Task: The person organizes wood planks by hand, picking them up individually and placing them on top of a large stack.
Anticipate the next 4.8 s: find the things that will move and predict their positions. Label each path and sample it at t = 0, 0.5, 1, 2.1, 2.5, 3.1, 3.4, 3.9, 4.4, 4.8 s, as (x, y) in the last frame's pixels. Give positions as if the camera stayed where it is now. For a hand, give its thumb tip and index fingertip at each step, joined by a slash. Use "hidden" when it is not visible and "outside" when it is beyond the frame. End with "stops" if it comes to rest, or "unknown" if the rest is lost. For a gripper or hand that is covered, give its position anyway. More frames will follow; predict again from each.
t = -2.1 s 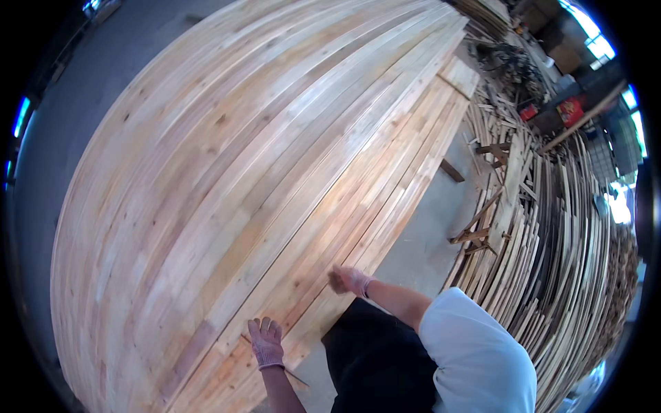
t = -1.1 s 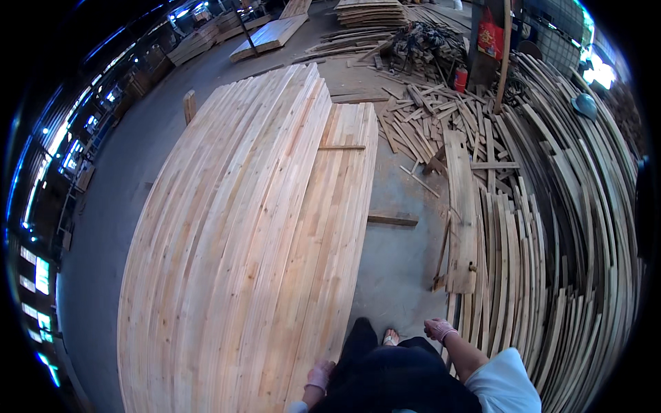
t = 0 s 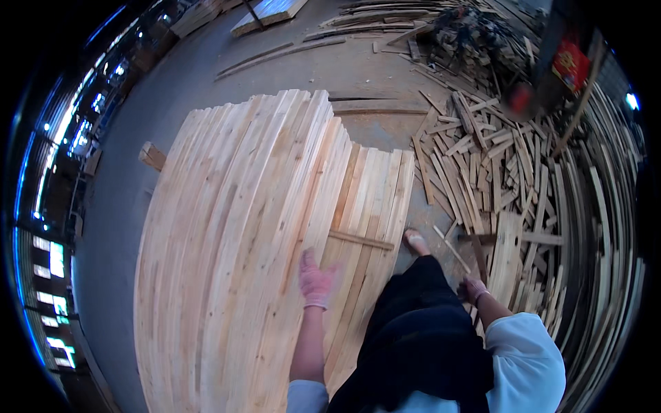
bunch of long wooden planks: (284, 330) (284, 330) (297, 256) (322, 378) outside outside outside outside stops
left hand: (336, 263)/(308, 248) (335, 256)/(298, 247) (341, 255)/(303, 249) (399, 258)/(377, 252) (380, 368)/(370, 368) outside outside outside outside outside
right hand: (463, 276)/(461, 285) (375, 158)/(371, 171) (359, 148)/(354, 154) (389, 113)/(391, 114) (334, 331)/(319, 324) (325, 349)/(315, 340) (328, 349)/(318, 341) (343, 378)/(340, 373) (336, 412)/(330, 408) outside

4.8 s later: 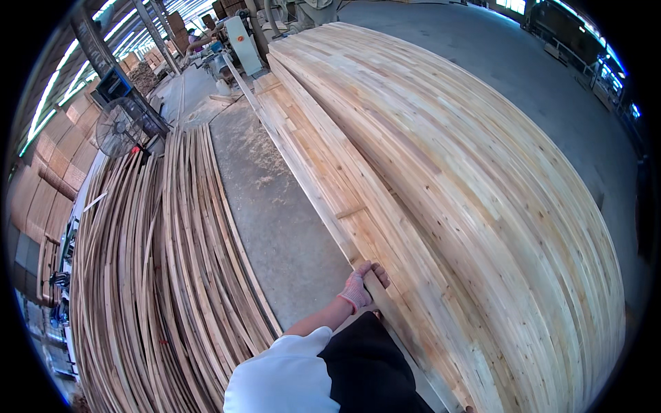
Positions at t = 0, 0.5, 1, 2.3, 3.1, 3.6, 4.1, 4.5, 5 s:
long wooden plank: (343, 240) (298, 281) (229, 176) (291, 197) (227, 76) (227, 76) (227, 76) (227, 76) hidden
long wooden plank: hidden hidden hidden hidden (393, 220) (332, 221) (317, 225) (305, 232) (312, 233)
left hand: (372, 261)/(377, 266) (387, 349)/(393, 343) (311, 217)/(319, 221) (287, 223)/(298, 227) (329, 266)/(324, 273) (333, 239)/(351, 247) (318, 240)/(327, 248) (319, 255)/(324, 260) (339, 288)/(343, 293)
right hand: outside/(463, 408) (405, 387)/(430, 376) (443, 400)/(440, 404) (398, 324)/(407, 328) (457, 336)/(465, 335) (400, 383)/(402, 382) (387, 401)/(385, 407) (397, 406)/(401, 410) (382, 359)/(391, 360)

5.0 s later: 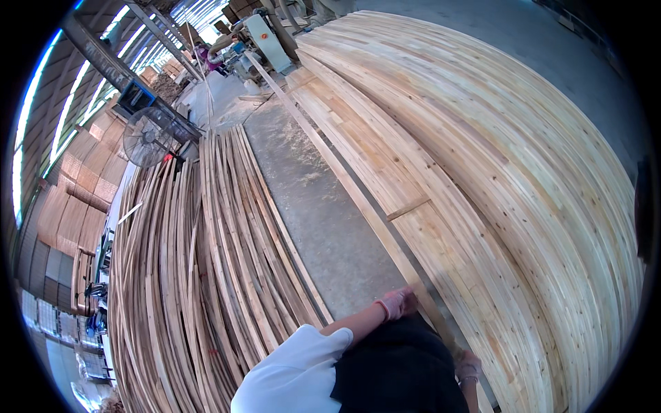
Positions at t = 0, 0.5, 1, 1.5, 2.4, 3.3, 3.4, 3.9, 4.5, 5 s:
long wooden plank: (382, 232) (376, 234) (370, 239) (367, 239) (356, 230) (355, 188) (364, 181) (395, 240) (372, 204) (285, 63)
left hand: (414, 288)/(417, 292) (413, 282)/(417, 286) (426, 315)/(418, 302) (429, 325)/(427, 320) (419, 327)/(422, 327) (394, 230)/(399, 231) (404, 231)/(409, 232) (419, 287)/(420, 295) (404, 254)/(413, 263) (387, 211)/(389, 220)
right hand: (454, 357)/(462, 357) (466, 351)/(469, 349) (465, 361)/(462, 370) (459, 355)/(456, 366) (450, 353)/(454, 354) (526, 380)/(526, 382) (518, 360)/(512, 367) (416, 324)/(421, 325) (418, 271)/(419, 261) (486, 320)/(500, 321)

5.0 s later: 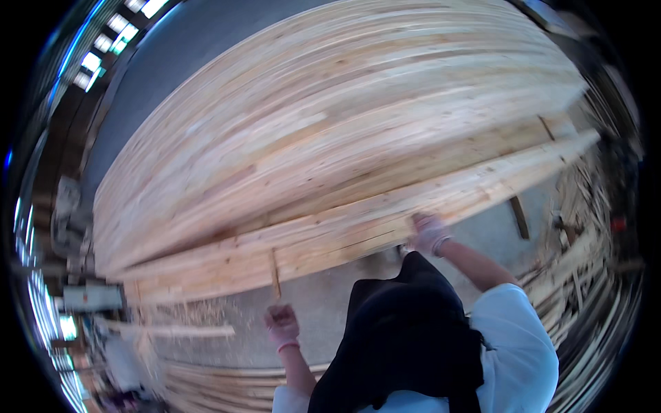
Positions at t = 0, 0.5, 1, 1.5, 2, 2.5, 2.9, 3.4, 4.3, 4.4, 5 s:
long wooden plank: hidden (293, 223) (281, 264) (273, 295) (274, 314) (275, 326) (276, 315) (278, 324) (230, 335) (222, 333) (285, 321)
left hand: (263, 311)/(272, 314) (321, 316)/(328, 323) (319, 294)/(327, 296) (315, 293)/(324, 291) (310, 308)/(318, 307) (325, 311)/(332, 308) (351, 310)/(354, 307) (360, 303)/(361, 301) (215, 334)/(219, 326) (214, 334)/(217, 325) (330, 315)/(335, 311)
right hand: (408, 239)/(416, 220) (439, 182)/(441, 183) (446, 234)/(449, 235) (499, 264)/(500, 251) (491, 260)/(493, 255) (494, 261)/(496, 259) (436, 274)/(440, 262) (423, 269)/(424, 260) (504, 226)/(505, 222) (494, 222)/(495, 220) (342, 312)/(345, 296)

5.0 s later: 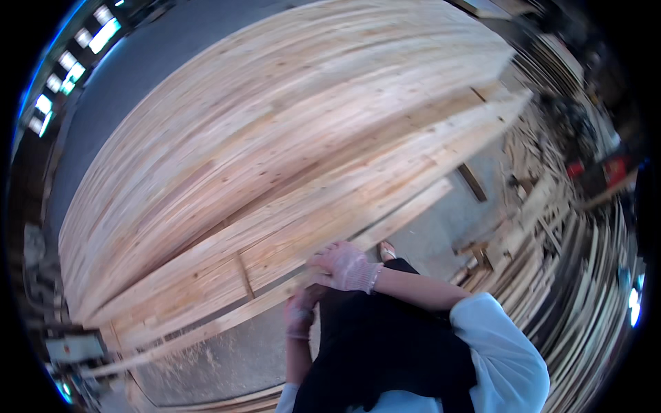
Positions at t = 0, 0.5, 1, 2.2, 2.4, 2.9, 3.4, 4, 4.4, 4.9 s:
long wooden plank: (263, 303) (241, 313) (170, 347) (95, 368) (91, 369) (91, 369) (91, 369) hidden hidden hidden
long wooden plank: hidden hidden hidden (293, 204) (279, 226) (269, 295) (266, 305) (276, 311) (276, 314) (265, 322)
left hand: (308, 290)/(312, 286) (258, 313)/(267, 313) (246, 312)/(253, 321) (334, 299)/(336, 301) (316, 291)/(324, 297) (313, 275)/(319, 276) (313, 284)/(317, 283) (324, 280)/(328, 278) (332, 283)/(336, 277) (325, 284)/(332, 276)
right hand: (319, 276)/(319, 262) (338, 269)/(346, 264) (357, 282)/(365, 279) (392, 158)/(391, 156) (402, 169)/(401, 167) (448, 240)/(450, 229) (479, 222)/(477, 216) (469, 203)/(468, 195) (445, 216)/(442, 207) (425, 205)/(426, 200)

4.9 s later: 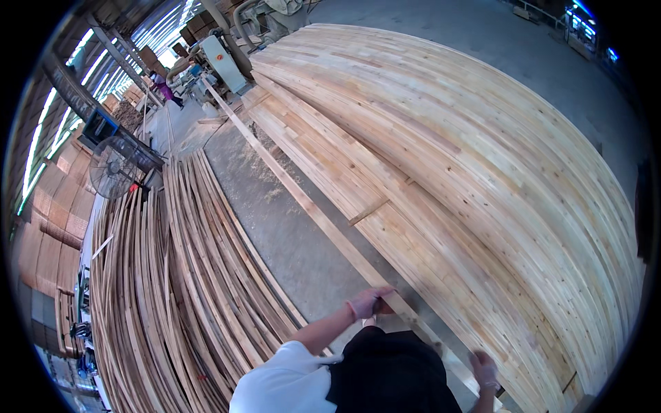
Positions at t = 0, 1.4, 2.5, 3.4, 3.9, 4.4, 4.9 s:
long wooden plank: (339, 240) (344, 224) (223, 89) (223, 89) (223, 89) hidden hidden
long wooden plank: hidden hidden (433, 228) (366, 236) (356, 242) (351, 249) (360, 257)
left hand: (389, 286)/(397, 291) (339, 229)/(347, 239) (361, 272)/(364, 281) (389, 260)/(395, 266) (378, 266)/(383, 270) (383, 279)/(386, 283) (390, 285)/(394, 288)
right hand: (473, 359)/(477, 359) (439, 323)/(444, 330) (506, 314)/(505, 314) (453, 379)/(455, 374) outside/(453, 412) (459, 408)/(465, 405) (470, 405)/(479, 401)

